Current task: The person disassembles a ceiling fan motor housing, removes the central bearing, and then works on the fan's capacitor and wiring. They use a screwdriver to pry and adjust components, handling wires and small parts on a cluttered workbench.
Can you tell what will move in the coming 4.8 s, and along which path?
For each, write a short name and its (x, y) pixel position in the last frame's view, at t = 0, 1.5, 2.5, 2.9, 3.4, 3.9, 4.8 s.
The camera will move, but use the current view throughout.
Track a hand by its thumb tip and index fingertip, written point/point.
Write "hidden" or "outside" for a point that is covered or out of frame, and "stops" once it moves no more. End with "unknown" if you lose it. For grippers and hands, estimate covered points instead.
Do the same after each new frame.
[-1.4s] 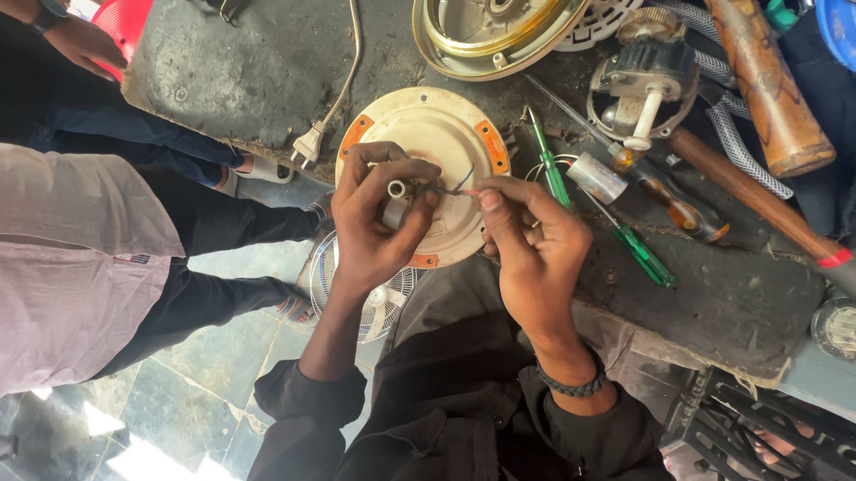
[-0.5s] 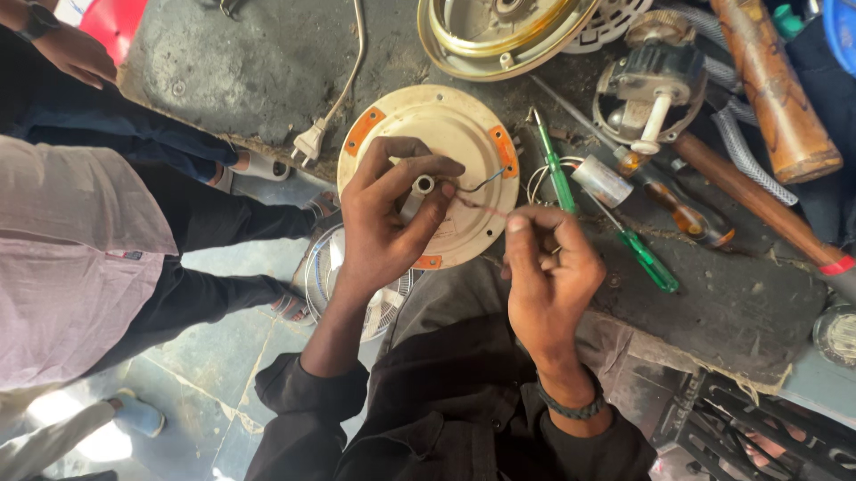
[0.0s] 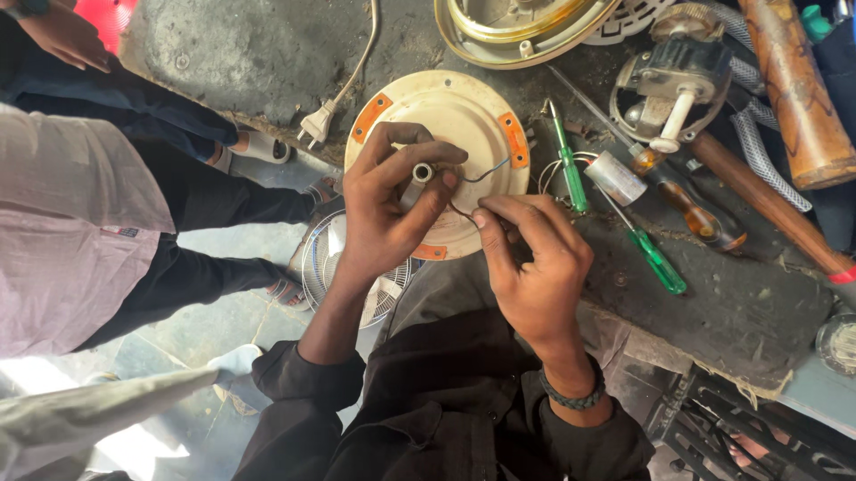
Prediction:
thin black motor wire: (461, 212) (434, 186) (437, 188) (444, 215) hidden hidden hidden
left hand: (450, 180)/(455, 155) (398, 159)/(446, 147) (397, 156)/(444, 144) (396, 156)/(444, 144) (397, 151)/(444, 141) (401, 160)/(445, 150) (406, 162)/(446, 148)
right hand: (478, 209)/(486, 197) (446, 190)/(448, 175) (438, 203)/(454, 182) (443, 189)/(449, 173) (444, 193)/(453, 175) (447, 190)/(462, 176) (448, 196)/(451, 183)

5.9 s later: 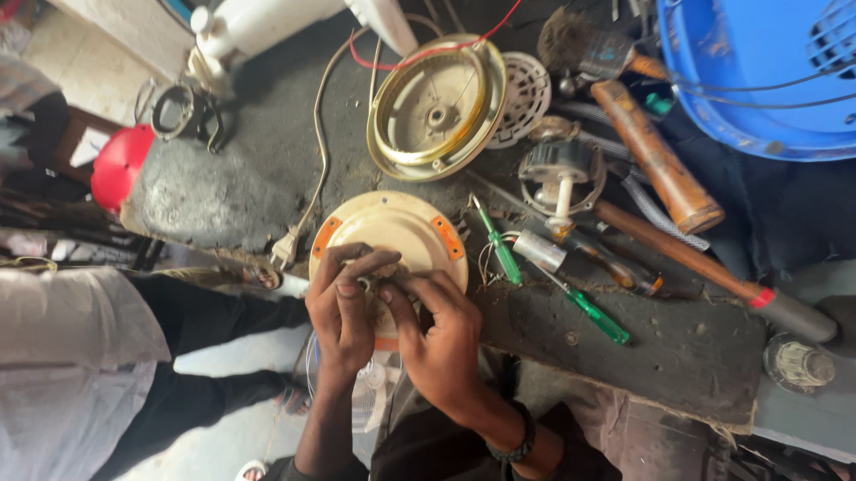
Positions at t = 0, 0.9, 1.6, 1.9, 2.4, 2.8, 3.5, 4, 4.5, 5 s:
left hand: (348, 275)/(387, 250) (327, 288)/(387, 258) (331, 287)/(388, 258) (330, 289)/(388, 258) (333, 288)/(385, 258) (338, 289)/(386, 256) (348, 293)/(343, 280) (362, 292)/(354, 278) (347, 286)/(342, 283) (339, 296)/(332, 292)
right hand: (390, 289)/(394, 278) (388, 299)/(393, 283) (380, 306)/(385, 288) (387, 295)/(395, 285) (385, 299)/(385, 282) (386, 295)/(388, 280) (381, 300)/(384, 287) (385, 303)/(387, 281) (380, 304)/(387, 289) (378, 307)/(382, 290)

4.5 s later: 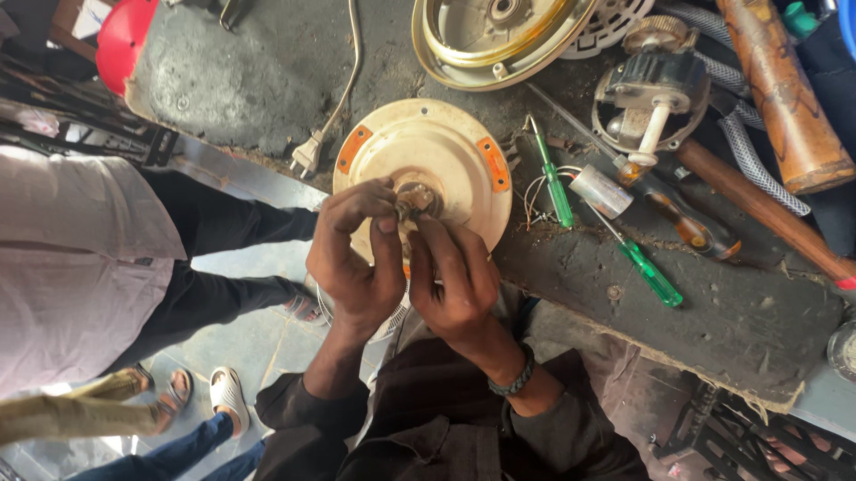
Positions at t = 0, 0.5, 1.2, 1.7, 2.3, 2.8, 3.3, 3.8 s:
thin red motor wire: hidden hidden hidden (434, 236) (434, 236) (417, 231) (418, 238) hidden
thin black motor wire: hidden hidden hidden hidden (438, 247) (420, 225) (427, 231) (435, 237)
left hand: (381, 207)/(377, 203) (372, 218)/(364, 212) (360, 225)/(357, 221) (377, 230)/(364, 189) (416, 233)/(391, 178) (428, 246)/(394, 183) (429, 239)/(397, 185) (401, 228)/(396, 177)
right hand: (416, 232)/(426, 216) (413, 236)/(419, 216) (418, 244)/(418, 217) (436, 247)/(443, 224) (451, 260)/(459, 252) (435, 233)/(440, 218) (443, 243)/(442, 223) (451, 252)/(441, 230)

